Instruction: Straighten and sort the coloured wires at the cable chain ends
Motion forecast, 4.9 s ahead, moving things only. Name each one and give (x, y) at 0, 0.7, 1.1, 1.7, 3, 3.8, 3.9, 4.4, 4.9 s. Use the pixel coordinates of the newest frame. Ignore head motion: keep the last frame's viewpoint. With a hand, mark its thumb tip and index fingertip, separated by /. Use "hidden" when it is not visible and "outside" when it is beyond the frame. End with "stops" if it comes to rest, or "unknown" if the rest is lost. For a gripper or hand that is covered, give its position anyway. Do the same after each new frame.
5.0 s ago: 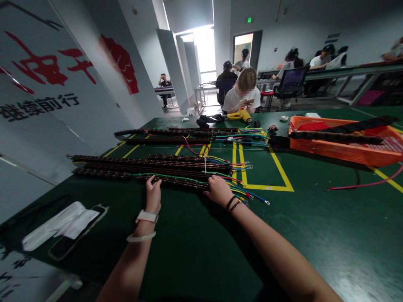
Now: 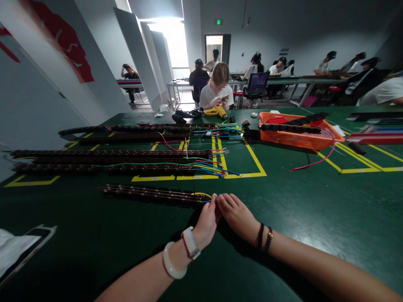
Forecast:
left hand: (218, 197)/(220, 198) (215, 194)/(225, 200) (215, 195)/(224, 200) (215, 195)/(224, 200) (218, 196)/(223, 204) (216, 195)/(222, 202) (215, 195)/(223, 201) (230, 205)/(231, 215) (232, 205)/(232, 215)
right hand: (222, 210)/(214, 200) (231, 214)/(232, 212) (233, 192)/(236, 193) (230, 192)/(231, 189) (227, 189)/(232, 189) (229, 217)/(236, 224) (230, 212)/(235, 219) (231, 204)/(239, 210) (222, 199)/(220, 186)

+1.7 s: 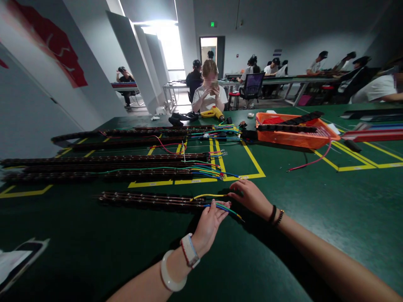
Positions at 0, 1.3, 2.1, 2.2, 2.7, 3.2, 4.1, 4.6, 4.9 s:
left hand: (214, 199)/(223, 204) (217, 200)/(222, 209) (215, 200)/(222, 206) (214, 199)/(223, 205) (230, 209)/(232, 219) (232, 209)/(232, 219) (217, 204)/(219, 200) (215, 201)/(218, 204) (212, 198)/(222, 203)
right hand: (229, 195)/(231, 192) (226, 192)/(231, 192) (229, 222)/(236, 228) (230, 216)/(236, 223) (231, 207)/(239, 213) (222, 203)/(219, 190) (219, 202)/(219, 203) (218, 213)/(210, 202) (231, 215)/(234, 211)

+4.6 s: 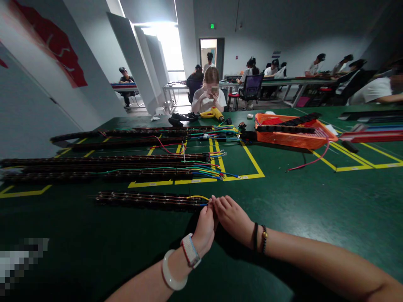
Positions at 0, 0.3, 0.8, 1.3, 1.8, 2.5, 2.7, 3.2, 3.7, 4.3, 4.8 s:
left hand: (215, 200)/(217, 203) (212, 197)/(222, 203) (212, 198)/(223, 203) (213, 198)/(220, 202) (212, 198)/(220, 202) (212, 197)/(221, 200) (212, 198)/(221, 203) (214, 199)/(222, 206) (212, 198)/(220, 204) (213, 198)/(222, 203) (222, 202)/(226, 214)
right hand: (217, 213)/(210, 202) (230, 214)/(234, 211) (232, 214)/(233, 214) (227, 188)/(231, 189) (223, 188)/(223, 185) (229, 206)/(234, 208) (229, 202)/(236, 205) (223, 191)/(228, 193) (228, 196)/(232, 198) (226, 212)/(230, 216) (227, 205)/(235, 207)

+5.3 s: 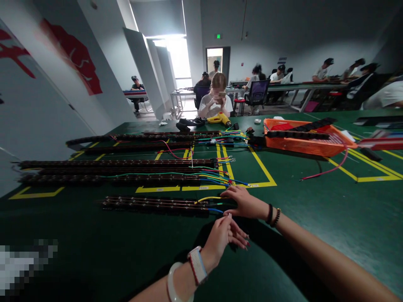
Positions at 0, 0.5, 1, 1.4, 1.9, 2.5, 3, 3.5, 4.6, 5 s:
left hand: (232, 214)/(238, 228) (230, 213)/(235, 219) (226, 209)/(230, 207) (224, 207)/(228, 208) (223, 206)/(231, 209) (221, 206)/(231, 210) (221, 204)/(231, 209) (223, 204)/(230, 207) (222, 206)/(232, 214) (224, 205)/(232, 214)
right hand: (225, 214)/(221, 198) (222, 210)/(226, 210) (225, 212)/(222, 208) (228, 216)/(220, 209) (237, 220)/(237, 215) (235, 197)/(239, 200) (232, 196)/(230, 194) (239, 200)/(245, 207) (236, 201)/(240, 205) (235, 203)/(236, 203)

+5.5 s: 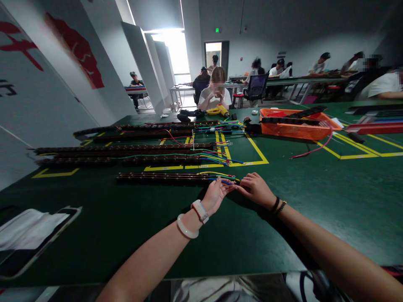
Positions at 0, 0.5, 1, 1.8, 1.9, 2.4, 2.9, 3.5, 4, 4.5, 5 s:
short black cable chain with coloured wires: (166, 178) (166, 178) (165, 178) (166, 177) (166, 176) (166, 174) (165, 174) (162, 177) (163, 166) stops
left hand: (220, 175)/(228, 181) (220, 176)/(228, 181) (223, 179)/(231, 186) (237, 189)/(236, 198) (238, 190)/(237, 199) (239, 194)/(240, 205) (239, 198)/(241, 207) (239, 202)/(242, 211) (238, 202)/(241, 211) (225, 190)/(229, 195) (160, 174)/(133, 174)
right hand: (235, 188)/(244, 192) (236, 187)/(245, 193) (237, 183)/(244, 190) (236, 187)/(245, 192) (236, 187)/(245, 192) (236, 185)/(243, 188) (230, 183)/(230, 175) (203, 186)/(205, 176) (198, 171)/(201, 166) (210, 146)/(213, 141) (211, 149)/(216, 146)

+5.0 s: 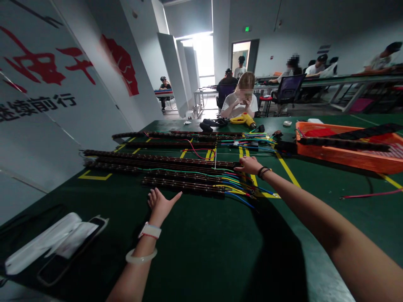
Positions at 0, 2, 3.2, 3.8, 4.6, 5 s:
short black cable chain with coloured wires: (184, 186) (187, 186) (185, 198) stops
long black cable chain: (157, 159) (160, 157) (168, 149) (157, 158) (154, 202) (153, 208)
left hand: (179, 193)/(155, 188) (180, 189)/(159, 179) (152, 150)/(167, 145) (143, 158)/(152, 154) (151, 211)/(164, 199) (137, 232)/(148, 217)
right hand: (234, 169)/(240, 165) (233, 158)/(242, 157) (224, 140)/(237, 138) (226, 170)/(235, 171) (263, 235)/(269, 235) (261, 240)/(266, 239)

